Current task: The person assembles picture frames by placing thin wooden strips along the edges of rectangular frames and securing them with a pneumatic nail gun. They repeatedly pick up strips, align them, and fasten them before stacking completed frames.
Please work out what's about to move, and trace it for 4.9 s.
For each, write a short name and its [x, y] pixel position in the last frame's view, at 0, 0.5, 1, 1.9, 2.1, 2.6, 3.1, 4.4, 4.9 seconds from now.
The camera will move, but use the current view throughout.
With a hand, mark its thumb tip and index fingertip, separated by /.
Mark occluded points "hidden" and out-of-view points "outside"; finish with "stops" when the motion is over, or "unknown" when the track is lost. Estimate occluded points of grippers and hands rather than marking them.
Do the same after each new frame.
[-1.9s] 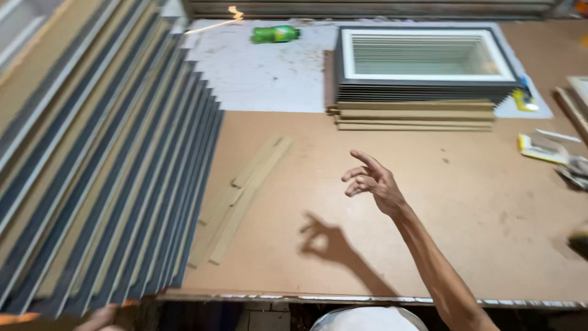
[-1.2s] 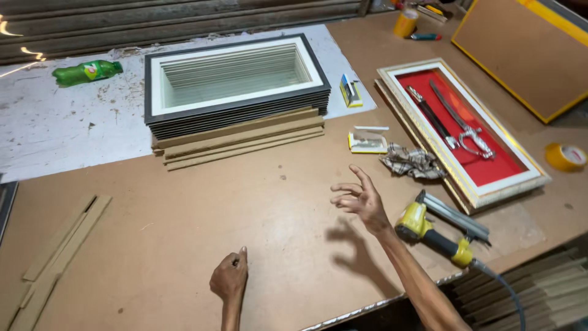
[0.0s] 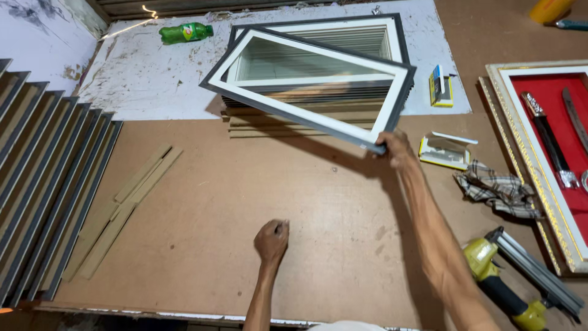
grey and white glazed picture frame: [308, 87] [326, 227] [306, 252] stops
yellow pneumatic nail gun: [514, 280] [514, 280] [514, 280] [526, 299] [515, 287] [487, 263] stops
long wooden strip: [303, 134] [303, 134] [303, 134] [303, 134] [307, 142] [311, 159] [309, 171] [312, 203] [311, 204]
left hand: [288, 217]/[282, 221] [227, 223]/[221, 212] [205, 284]/[203, 285] [310, 134]/[305, 120] [307, 134]/[304, 127] [309, 157]/[311, 153] [313, 174]/[315, 170] [326, 206]/[337, 202] [325, 207]/[336, 202]
right hand: [376, 134]/[376, 132] [418, 320]/[417, 293] [481, 310]/[479, 307] [515, 303]/[531, 307] [503, 296]/[524, 296] [481, 267]/[497, 266] [471, 266]/[478, 267] [478, 266]/[486, 269] [482, 267]/[492, 269]

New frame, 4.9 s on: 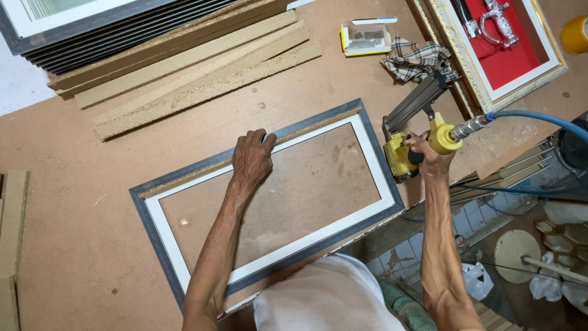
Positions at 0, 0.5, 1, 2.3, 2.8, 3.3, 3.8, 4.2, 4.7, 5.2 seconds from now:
yellow pneumatic nail gun: [418, 135] [392, 143] [371, 136] [324, 162] [312, 171] [245, 187] [251, 190] [249, 184] [237, 177] [229, 172]
short wooden strip: [5, 326] [5, 326] [5, 326] [5, 326] [5, 326] [5, 326] [5, 326] [5, 326] [7, 318] [41, 315]
left hand: [263, 147]/[272, 136] [265, 148]/[274, 137] [266, 149]/[277, 137] [277, 149]/[283, 142] [239, 157]/[248, 148] [203, 176]/[211, 165] [212, 179]/[217, 168] [197, 174]/[196, 159] [36, 297]/[14, 300] [75, 293]/[57, 291]
right hand: [418, 139]/[424, 137] [394, 151]/[400, 149] [375, 147]/[379, 143] [331, 173]/[332, 169] [317, 181]/[319, 176] [251, 192]/[253, 190] [259, 199]/[261, 197] [258, 190]/[257, 186] [244, 179]/[246, 173] [236, 175]/[238, 164]

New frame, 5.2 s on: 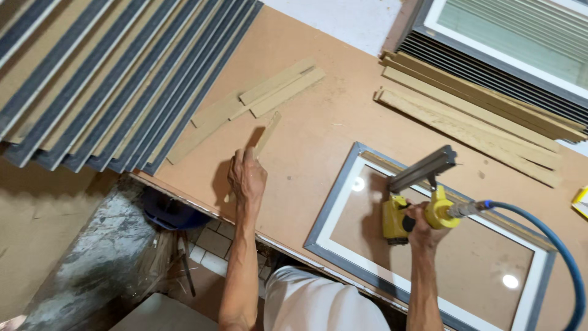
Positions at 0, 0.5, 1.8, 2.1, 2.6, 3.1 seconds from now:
yellow pneumatic nail gun: [418, 199] [405, 188] [385, 165] [386, 165] [381, 186] [367, 201]
short wooden strip: [253, 156] [337, 194] [336, 196] [336, 197] [334, 199] [334, 202]
left hand: [257, 163]/[254, 152] [336, 194]/[333, 186] [336, 194]/[330, 181] [335, 195]/[330, 181] [333, 201]/[329, 188] [318, 218]/[318, 207]
right hand: [417, 205]/[427, 200] [402, 194]/[404, 196] [393, 176]/[394, 172] [395, 173]/[395, 173] [390, 198]/[391, 196] [375, 211]/[375, 210]

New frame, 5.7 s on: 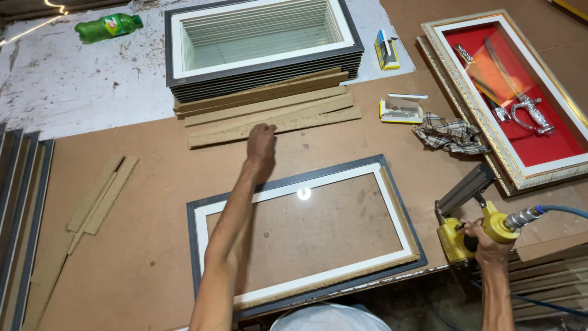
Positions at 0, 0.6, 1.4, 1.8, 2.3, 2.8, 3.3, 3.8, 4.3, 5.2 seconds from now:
yellow pneumatic nail gun: [471, 219] [479, 222] [476, 227] [478, 227] [479, 225] [483, 225] [480, 224] [480, 224] [482, 226] [485, 225]
long wooden strip: [274, 130] [270, 136] [284, 191] [284, 191] [287, 190] [294, 188] [293, 187] [292, 185] [290, 182] [274, 160]
left hand: [270, 137]/[275, 127] [261, 137]/[261, 136] [292, 192]/[292, 185] [290, 192]/[292, 187] [288, 191]/[293, 186] [307, 184]/[316, 179] [307, 183]/[318, 176] [316, 183]/[317, 175] [318, 185]/[316, 172] [292, 155]/[294, 153]
right hand: [471, 222]/[478, 223] [480, 223]/[482, 226] [479, 232]/[481, 231] [480, 232]/[483, 231] [483, 231]/[490, 228] [484, 224]/[495, 224] [486, 235]/[491, 233] [487, 232]/[493, 231] [489, 238]/[493, 234] [488, 231]/[494, 225]

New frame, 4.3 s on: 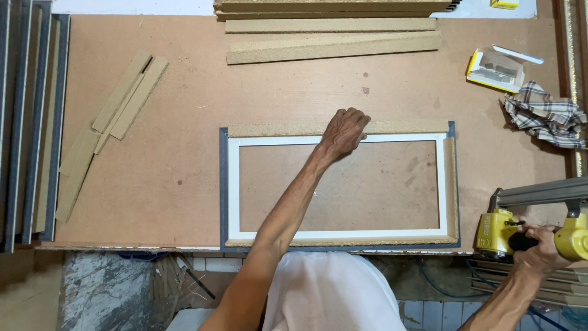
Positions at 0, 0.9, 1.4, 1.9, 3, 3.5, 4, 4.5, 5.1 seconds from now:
long wooden strip: [338, 128] [326, 98] [325, 94] [276, 54] [323, 98] [324, 112] [323, 103] [324, 102] [329, 138]
left hand: [365, 137]/[367, 121] [345, 95]/[349, 93] [340, 86]/[332, 87] [291, 54]/[241, 10] [337, 100]/[335, 91] [338, 119]/[338, 103] [339, 101]/[335, 99] [337, 102]/[338, 95] [340, 136]/[347, 133]

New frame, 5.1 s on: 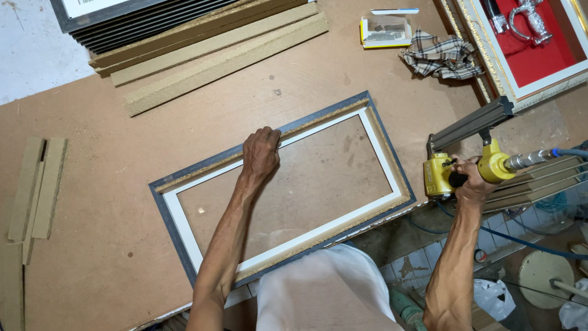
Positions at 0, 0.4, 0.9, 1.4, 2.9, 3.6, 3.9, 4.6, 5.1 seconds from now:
yellow pneumatic nail gun: [467, 154] [466, 154] [459, 158] [446, 162] [382, 131] [379, 140] [365, 156] [411, 171] [360, 162]
long wooden strip: [263, 146] [262, 146] [274, 137] [278, 136] [260, 154] [263, 155] [267, 154] [260, 164] [267, 155]
left hand: [272, 141]/[277, 135] [270, 145]/[277, 136] [287, 131]/[298, 116] [291, 133]/[298, 121] [293, 139]/[301, 129] [295, 140]/[303, 130] [298, 140]/[304, 131] [300, 148]/[300, 133] [280, 155]/[284, 140]
right hand: [468, 161]/[475, 161] [468, 160]/[475, 159] [464, 156]/[475, 153] [460, 162]/[470, 160] [387, 145]/[390, 139] [383, 156]/[388, 154] [374, 174]/[374, 172] [409, 198]/[422, 200] [362, 185]/[365, 185]

